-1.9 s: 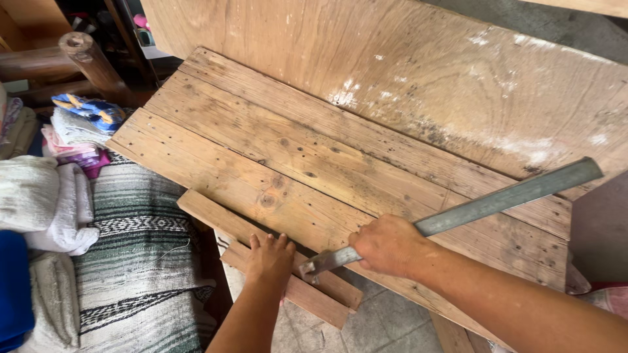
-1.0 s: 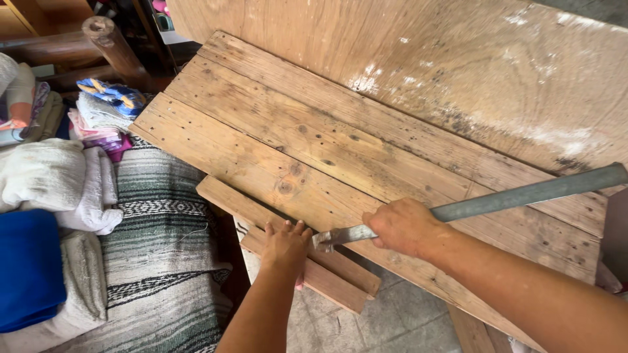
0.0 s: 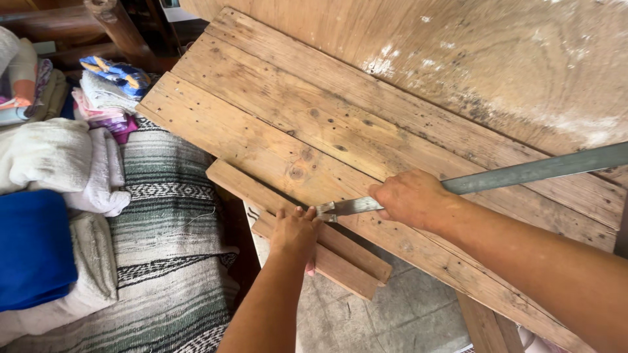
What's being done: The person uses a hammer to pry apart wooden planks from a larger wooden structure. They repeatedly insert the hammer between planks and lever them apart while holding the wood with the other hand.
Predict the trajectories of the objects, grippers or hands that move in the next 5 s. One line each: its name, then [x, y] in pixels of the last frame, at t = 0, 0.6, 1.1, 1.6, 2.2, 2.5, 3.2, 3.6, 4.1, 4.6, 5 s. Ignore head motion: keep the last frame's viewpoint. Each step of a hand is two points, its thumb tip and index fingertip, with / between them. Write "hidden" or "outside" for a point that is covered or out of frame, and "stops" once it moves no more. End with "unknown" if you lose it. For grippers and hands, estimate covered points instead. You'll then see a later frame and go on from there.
claw hammer with long grey-green metal handle: [471, 183] [459, 188] [466, 190] [450, 186] [445, 173] [447, 182] [427, 210] [445, 205] [390, 186] [389, 167] [394, 174]
left hand: [303, 274]/[317, 219] [307, 274]/[319, 216] [324, 243]/[324, 241] [326, 278]/[324, 233] [326, 272]/[327, 227] [325, 279]/[328, 234] [319, 278]/[320, 225] [322, 287]/[327, 221] [312, 275]/[312, 218] [321, 248]/[316, 231] [321, 242]/[316, 233]
right hand: [382, 215]/[385, 201] [371, 212]/[376, 201] [373, 210]/[379, 199] [355, 205]/[360, 197] [343, 192]/[349, 182] [346, 198]/[351, 186] [381, 219]/[392, 205] [379, 209]/[393, 199] [323, 197]/[340, 184] [324, 190]/[334, 180] [320, 184]/[337, 174]

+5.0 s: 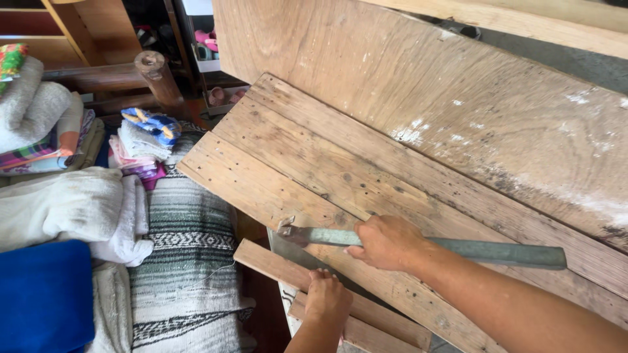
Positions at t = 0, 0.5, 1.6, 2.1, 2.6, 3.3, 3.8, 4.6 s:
claw hammer with long grey-green metal handle: [420, 246] [414, 249] [347, 203] [346, 196] [329, 185] [324, 182] [322, 183] [364, 210]
left hand: [341, 305]/[335, 294] [341, 342]/[336, 294] [329, 327]/[334, 250] [348, 317]/[335, 252] [315, 266]/[288, 223] [315, 277]/[299, 243] [316, 275]/[299, 243] [314, 279]/[299, 251]
right hand: [348, 253]/[364, 241] [346, 255]/[358, 245] [285, 229]/[296, 210] [286, 223]/[297, 206] [271, 215]/[281, 202] [260, 212]/[274, 197] [265, 216]/[277, 198] [308, 209]/[328, 210]

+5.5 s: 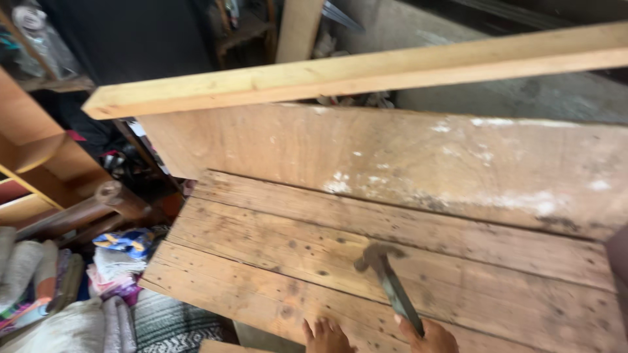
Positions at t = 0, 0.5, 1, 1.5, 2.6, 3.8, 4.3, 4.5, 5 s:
claw hammer with long grey-green metal handle: [404, 306] [460, 319] [533, 352] [578, 348] outside outside outside outside outside
left hand: [350, 345]/[327, 317] [403, 309]/[389, 266] [469, 277]/[457, 253] [495, 289]/[489, 229] [519, 323]/[516, 247] [514, 315]/[514, 241] [521, 292]/[557, 272] [528, 290]/[572, 280] [538, 285]/[580, 282]
right hand: [399, 317]/[406, 332] [452, 324]/[459, 345] outside [560, 338]/outside outside outside outside outside outside

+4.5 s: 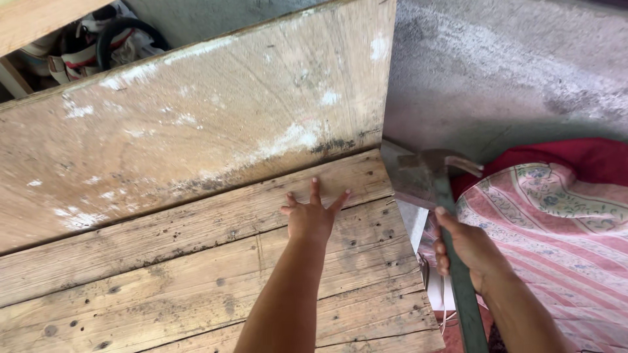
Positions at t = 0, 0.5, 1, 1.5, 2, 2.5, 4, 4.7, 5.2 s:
claw hammer with long grey-green metal handle: [454, 250] [458, 264] [462, 270] [469, 276] [476, 273] [472, 268] [471, 280] stops
left hand: [313, 222]/[347, 188] [318, 213]/[353, 186] [314, 224]/[356, 190] [371, 298]/[355, 212] [374, 303]/[359, 212] stops
right hand: [437, 212]/[436, 237] [434, 218]/[439, 246] [435, 219]/[441, 245] [441, 228]/[445, 253] [443, 225]/[450, 252] [448, 221]/[452, 249] [447, 241]/[453, 268] [447, 234]/[450, 262] [448, 243]/[453, 272]

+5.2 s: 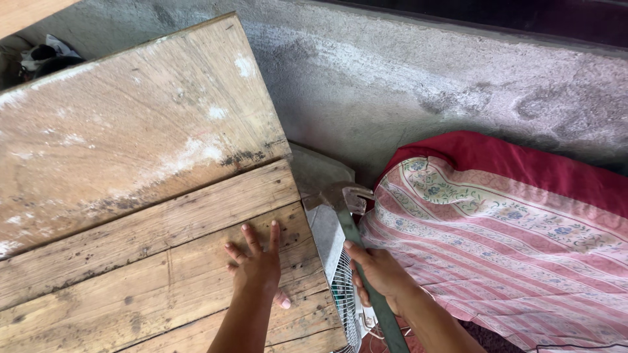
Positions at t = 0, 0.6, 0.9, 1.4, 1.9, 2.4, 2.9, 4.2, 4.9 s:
claw hammer with long grey-green metal handle: [366, 273] [377, 273] [370, 279] [382, 276] [388, 290] [396, 307] [392, 297] [387, 289] [387, 287]
left hand: [287, 307]/[275, 218] [278, 273]/[277, 228] [274, 263]/[276, 222] [284, 292]/[278, 222] [286, 291]/[281, 223] [282, 257]/[285, 220] [281, 264]/[280, 224] [280, 272]/[278, 225] [283, 279]/[278, 223]

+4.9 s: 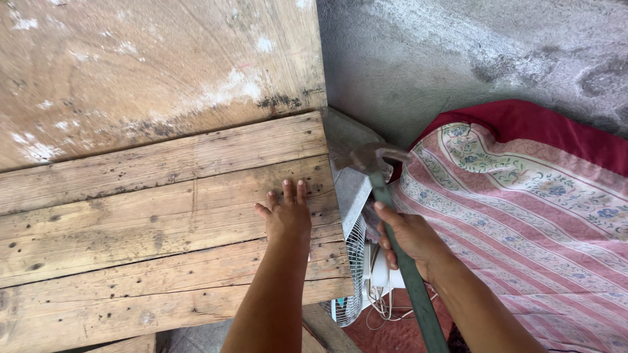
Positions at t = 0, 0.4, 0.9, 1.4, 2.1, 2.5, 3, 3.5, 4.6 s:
claw hammer with long grey-green metal handle: [401, 250] [401, 258] [418, 257] [410, 264] [411, 289] [403, 285] [404, 280] [406, 282] [404, 287]
left hand: [297, 234]/[299, 181] [295, 243]/[299, 180] [298, 245]/[307, 206] [314, 281]/[303, 213] [313, 281]/[306, 216] [313, 277]/[305, 214] [313, 274]/[305, 212] [307, 255]/[304, 212] [310, 241]/[306, 211]
right hand: [377, 205]/[382, 233] [376, 213]/[382, 242] [401, 208]/[402, 236] [393, 212]/[392, 240] [378, 233]/[385, 259] [378, 238]/[387, 263] [380, 236]/[385, 264] [388, 235]/[390, 265] [390, 239]/[387, 267]

